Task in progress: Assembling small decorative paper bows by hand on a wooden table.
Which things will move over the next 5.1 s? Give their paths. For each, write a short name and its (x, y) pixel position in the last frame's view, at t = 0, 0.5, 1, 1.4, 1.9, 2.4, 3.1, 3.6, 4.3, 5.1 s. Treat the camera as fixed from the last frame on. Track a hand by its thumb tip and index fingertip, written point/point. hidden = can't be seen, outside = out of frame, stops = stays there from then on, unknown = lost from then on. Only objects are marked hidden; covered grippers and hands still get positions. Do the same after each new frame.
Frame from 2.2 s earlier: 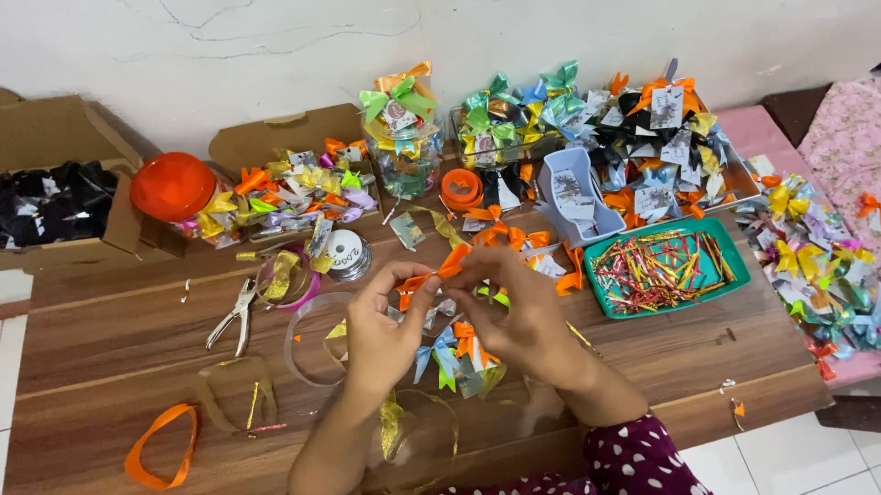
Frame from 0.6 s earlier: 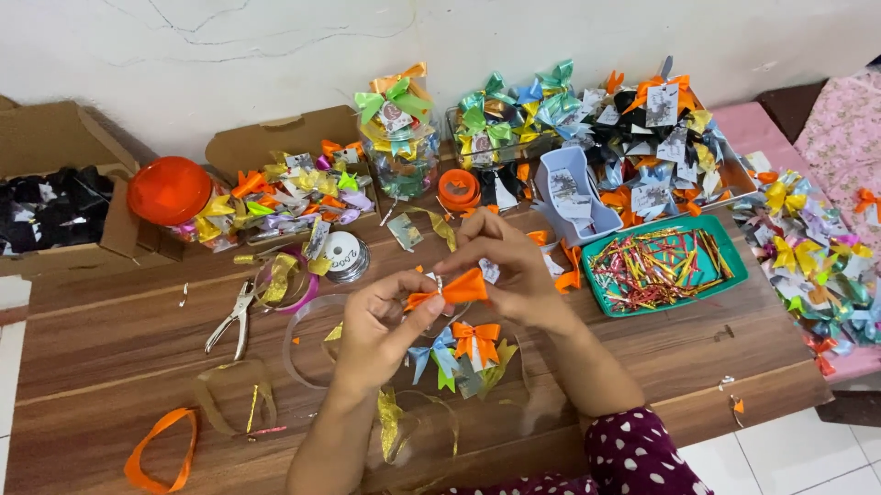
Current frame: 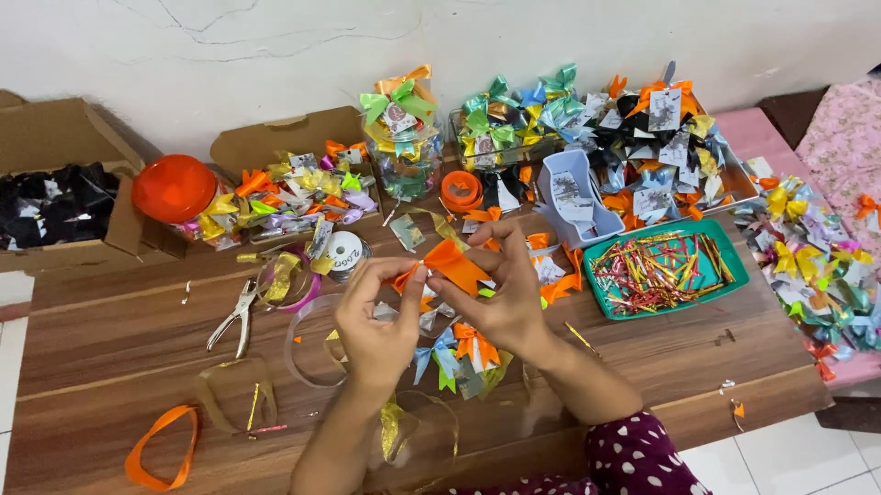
orange ribbon bow: (435, 269) (440, 270) (445, 281) (447, 281) (446, 286) (439, 288) (434, 282) (423, 278) (433, 300) (451, 290)
left hand: (422, 268)/(419, 269) (433, 273)/(428, 270) (444, 287)/(443, 283) (447, 290)/(441, 282) (447, 295)/(442, 287) (445, 296)/(437, 288) (439, 290)/(429, 285) (434, 281)/(422, 278) (448, 302)/(449, 297) (452, 291)/(449, 295)
right hand: (434, 283)/(470, 240) (445, 292)/(460, 239) (452, 277)/(450, 267) (454, 277)/(454, 271) (453, 281)/(457, 278) (451, 285)/(449, 282) (449, 283)/(437, 271) (439, 289)/(438, 308) (467, 276)/(459, 295) (459, 294)/(456, 273)

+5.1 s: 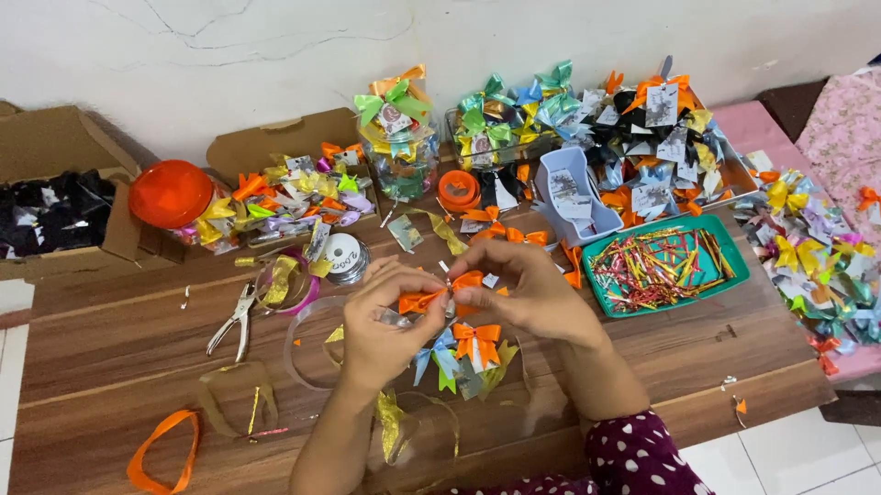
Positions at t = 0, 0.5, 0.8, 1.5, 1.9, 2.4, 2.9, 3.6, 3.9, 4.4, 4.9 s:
orange ribbon bow: (445, 292) (455, 280) (440, 280) (444, 280) (440, 286) (449, 286) (427, 274) (430, 280) (425, 271) (440, 283) (435, 286)
left hand: (446, 292)/(443, 296) (443, 285)/(433, 273) (435, 281)/(435, 274) (439, 281)/(440, 272) (446, 284)/(446, 277) (453, 288)/(450, 279) (422, 276)/(420, 269) (424, 281)/(424, 276) (420, 278)/(416, 274) (442, 293)/(440, 283) (439, 294)/(438, 285)
right hand: (452, 294)/(450, 274) (462, 277)/(460, 268) (452, 271)/(450, 261) (449, 277)/(449, 255) (460, 277)/(444, 276) (463, 279)/(456, 265) (441, 295)/(445, 292) (437, 276)/(430, 292) (436, 279)/(456, 247) (455, 273)/(445, 267) (448, 277)/(446, 280)

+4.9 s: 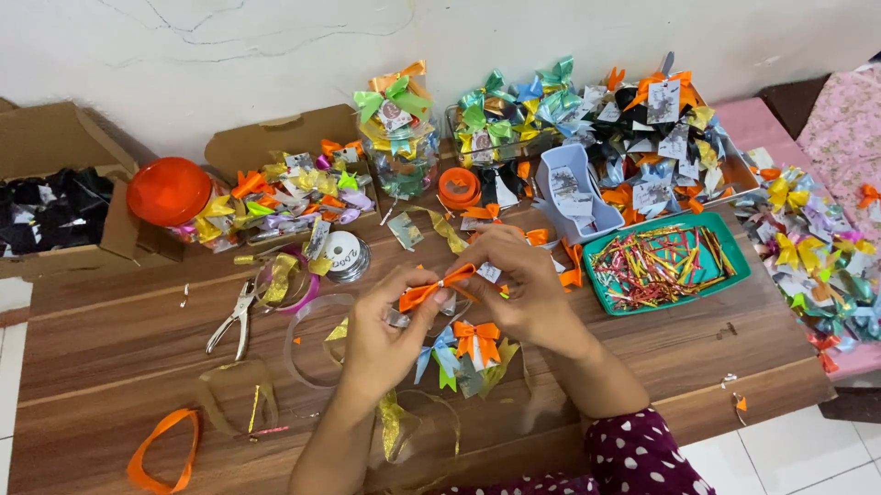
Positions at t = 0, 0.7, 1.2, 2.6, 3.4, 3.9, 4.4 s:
orange ribbon bow: (438, 285) (429, 267) (432, 275) (422, 267) (397, 262) (404, 264) (405, 264)
printed paper tag: hidden hidden hidden (554, 172) (429, 288) (432, 281) (430, 279)
left hand: (441, 293)/(440, 283) (426, 271)/(426, 270) (430, 277)/(429, 274) (422, 277)/(416, 266) (389, 273)/(384, 268) (392, 273)/(392, 261) (396, 274)/(397, 262)
right hand: (451, 276)/(449, 279) (449, 266)/(454, 220) (432, 278)/(439, 236) (563, 192)/(575, 171) (475, 281)/(435, 277) (446, 282)/(450, 260) (444, 270)/(442, 267)

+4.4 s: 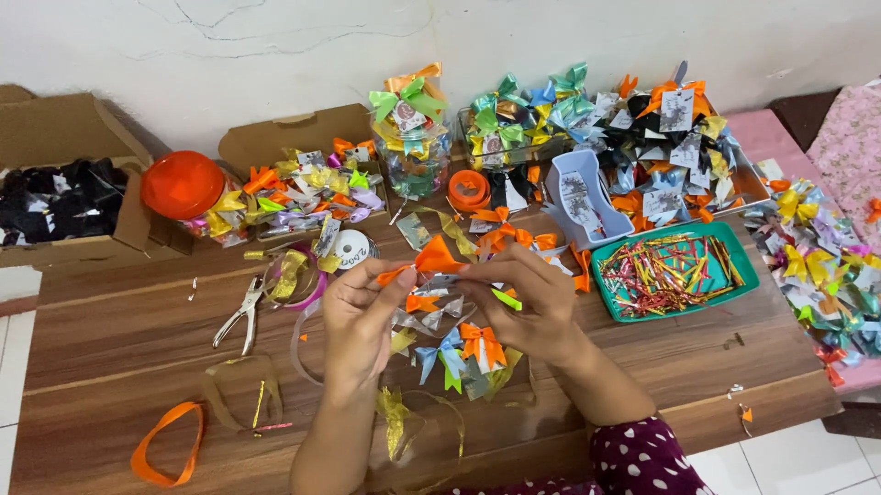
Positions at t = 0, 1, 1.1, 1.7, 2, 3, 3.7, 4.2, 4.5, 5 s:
orange ribbon bow: (418, 264) (443, 270) (447, 275) (450, 290) (471, 290) (462, 277) (463, 278) (471, 256) (471, 255) (459, 244)
printed paper tag: (443, 279) (465, 274) (466, 279) (471, 302) (484, 302) (472, 310) (482, 304) (485, 286) (484, 286) (467, 271)
left hand: (409, 273)/(410, 262) (447, 282)/(441, 275) (454, 286)/(446, 278) (456, 294)/(457, 287) (463, 297)/(466, 292) (454, 290)/(447, 273) (457, 279)/(455, 285) (454, 275)/(438, 241) (452, 276)/(437, 254) (436, 263)/(421, 246)
right hand: (458, 271)/(457, 268) (460, 258)/(452, 274) (452, 268)/(451, 284) (467, 271)/(459, 283) (472, 273)/(482, 277) (474, 263)/(464, 243) (472, 276)/(457, 239) (476, 244)/(473, 215) (475, 247)/(470, 214) (471, 281)/(471, 187)

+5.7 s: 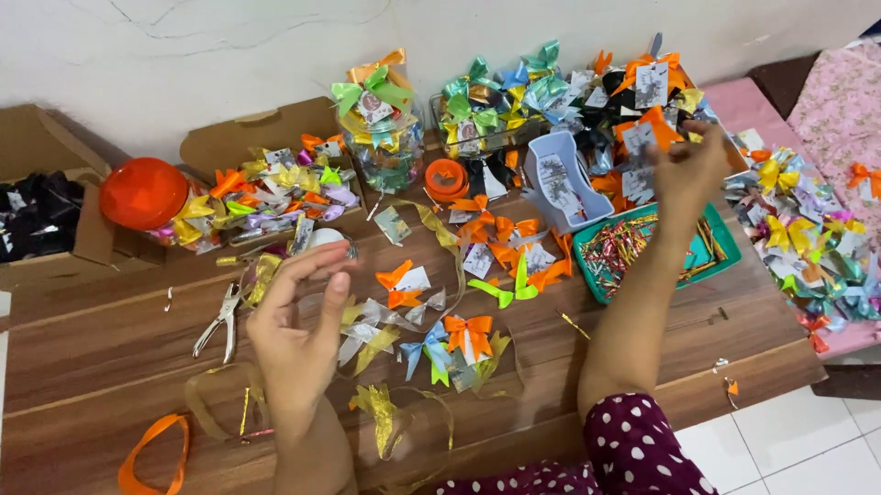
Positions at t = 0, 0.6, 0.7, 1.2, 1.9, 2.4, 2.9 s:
orange ribbon bow: (650, 128) (611, 136) stops
printed paper tag: (640, 140) (610, 155) stops
orange ribbon bow: (469, 205) (469, 205) (469, 205) (469, 205) (452, 199) (434, 232) (443, 252)
left hand: (344, 274)/(343, 252) (340, 264)/(341, 250) (334, 268)/(338, 252) (334, 274)/(342, 262) (344, 273)/(352, 262) (344, 275)/(349, 265) (324, 276)/(333, 265)
right hand: (648, 148)/(684, 129) (490, 220)/(491, 198) (449, 264)/(442, 253) (420, 265)/(430, 255) (474, 213)/(471, 192) (467, 236)/(459, 210) (405, 272)/(395, 257)

